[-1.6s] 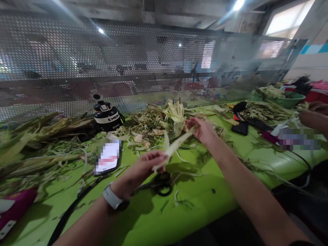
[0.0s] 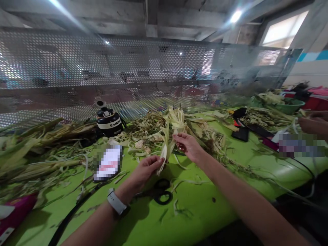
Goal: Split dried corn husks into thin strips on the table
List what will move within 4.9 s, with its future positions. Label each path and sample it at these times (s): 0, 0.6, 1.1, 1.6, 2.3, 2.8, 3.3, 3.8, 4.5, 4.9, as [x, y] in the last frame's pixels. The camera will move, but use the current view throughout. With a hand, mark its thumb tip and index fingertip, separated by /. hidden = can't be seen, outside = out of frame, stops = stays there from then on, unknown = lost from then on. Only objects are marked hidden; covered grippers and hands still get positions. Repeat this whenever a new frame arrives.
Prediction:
pale corn husk: [166, 150] [165, 150] [159, 150] [160, 161] [164, 154] [163, 152] [163, 152] [163, 152] [158, 153] [158, 154]
left hand: [165, 161]/[166, 163] [165, 160]/[165, 162] [162, 157]/[162, 160] [161, 156]/[159, 158] [165, 157]/[161, 160] [165, 156]/[163, 158] [165, 157]/[162, 161] [164, 160]/[162, 165] [161, 158]/[159, 160] [159, 154]/[160, 146]

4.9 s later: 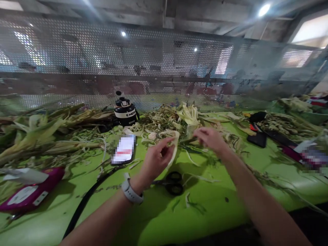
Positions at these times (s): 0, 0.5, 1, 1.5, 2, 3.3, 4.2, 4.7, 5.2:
pale corn husk: [174, 147] [175, 156] [179, 151] [177, 153] [177, 153] [188, 150] [172, 145] [155, 137] [171, 131]
left hand: [175, 147]/[175, 140] [182, 160]/[183, 147] [170, 164]/[166, 164] [175, 152]/[173, 151] [179, 159]/[179, 154] [173, 158]/[175, 157] [174, 140]/[179, 140] [147, 125]/[150, 125] [173, 120]/[174, 122]
right hand: [192, 131]/[192, 138] [179, 138]/[178, 144] [181, 140]/[180, 139] [180, 142]/[180, 141] [178, 143]/[180, 142] [216, 115]/[221, 112] [175, 150]/[176, 158] [192, 145]/[185, 141] [174, 150]/[172, 140]

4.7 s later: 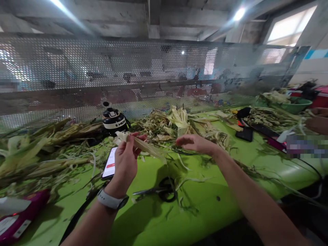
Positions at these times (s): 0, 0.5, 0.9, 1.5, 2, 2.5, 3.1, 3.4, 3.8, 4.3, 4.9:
pale corn husk: [143, 146] [158, 137] [164, 133] [165, 131] [164, 131] [168, 138] [155, 131] [147, 134] [146, 138] [154, 140] [149, 134]
left hand: [133, 134]/[138, 134] [158, 127]/[161, 128] [162, 120]/[165, 123] [159, 119]/[162, 120] [159, 118]/[162, 119] [174, 143]/[177, 146] [156, 135]/[156, 135] [152, 140]/[151, 143] [151, 143]/[150, 145] [156, 149]/[156, 150] [151, 145]/[152, 151]
right hand: [181, 149]/[175, 145] [163, 156]/[161, 147] [170, 141]/[168, 149] [174, 139]/[169, 144] [170, 144]/[172, 150] [170, 146]/[177, 151] [168, 148]/[167, 157] [177, 140]/[177, 142] [168, 155]/[164, 156] [165, 142]/[167, 142] [188, 136]/[187, 138]

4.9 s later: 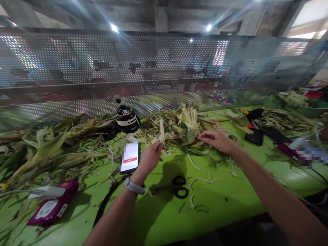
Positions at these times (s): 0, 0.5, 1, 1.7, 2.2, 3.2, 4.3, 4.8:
pale corn husk: [162, 135] [174, 142] [183, 148] [190, 158] [203, 131] [173, 136] [178, 142] [182, 149]
left hand: [164, 145]/[165, 151] [175, 151]/[175, 153] [180, 157]/[181, 163] [185, 165]/[183, 172] [190, 130]/[189, 132] [172, 130]/[171, 133] [181, 146]/[183, 146] [175, 154]/[177, 158]
right hand: [200, 140]/[198, 140] [186, 146]/[182, 145] [196, 143]/[193, 142] [194, 147]/[197, 149] unknown

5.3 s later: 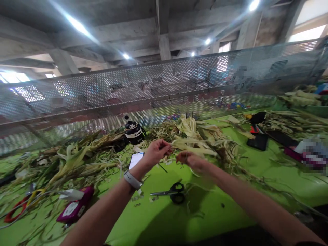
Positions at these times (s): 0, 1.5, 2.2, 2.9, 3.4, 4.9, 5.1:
pale corn husk: [184, 146] [174, 156] [175, 155] [177, 155] [176, 156] [175, 163] [175, 163]
left hand: [172, 147]/[171, 149] [175, 161]/[173, 159] [175, 162]/[174, 158] [176, 163]/[176, 160] [175, 163]/[176, 160] [176, 170]/[179, 170] [174, 172]/[178, 171]

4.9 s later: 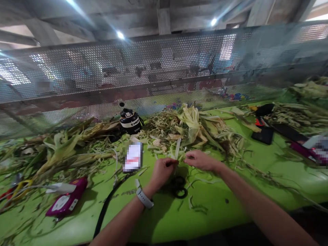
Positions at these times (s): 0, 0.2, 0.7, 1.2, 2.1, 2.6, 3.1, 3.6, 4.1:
left hand: [177, 164]/[180, 164] [175, 166]/[180, 165] [184, 171]/[189, 170] [186, 168]/[185, 170] [186, 167]/[184, 171] [186, 162]/[182, 170] [184, 161]/[181, 168] [184, 167]/[181, 167] [177, 164]/[182, 163]
right hand: [184, 162]/[192, 164] [184, 160]/[192, 162] [184, 154]/[192, 157] [184, 153]/[192, 157] [176, 152]/[178, 154] [184, 141]/[184, 141] [187, 165]/[186, 167] [185, 162]/[181, 158] [186, 163]/[180, 159]

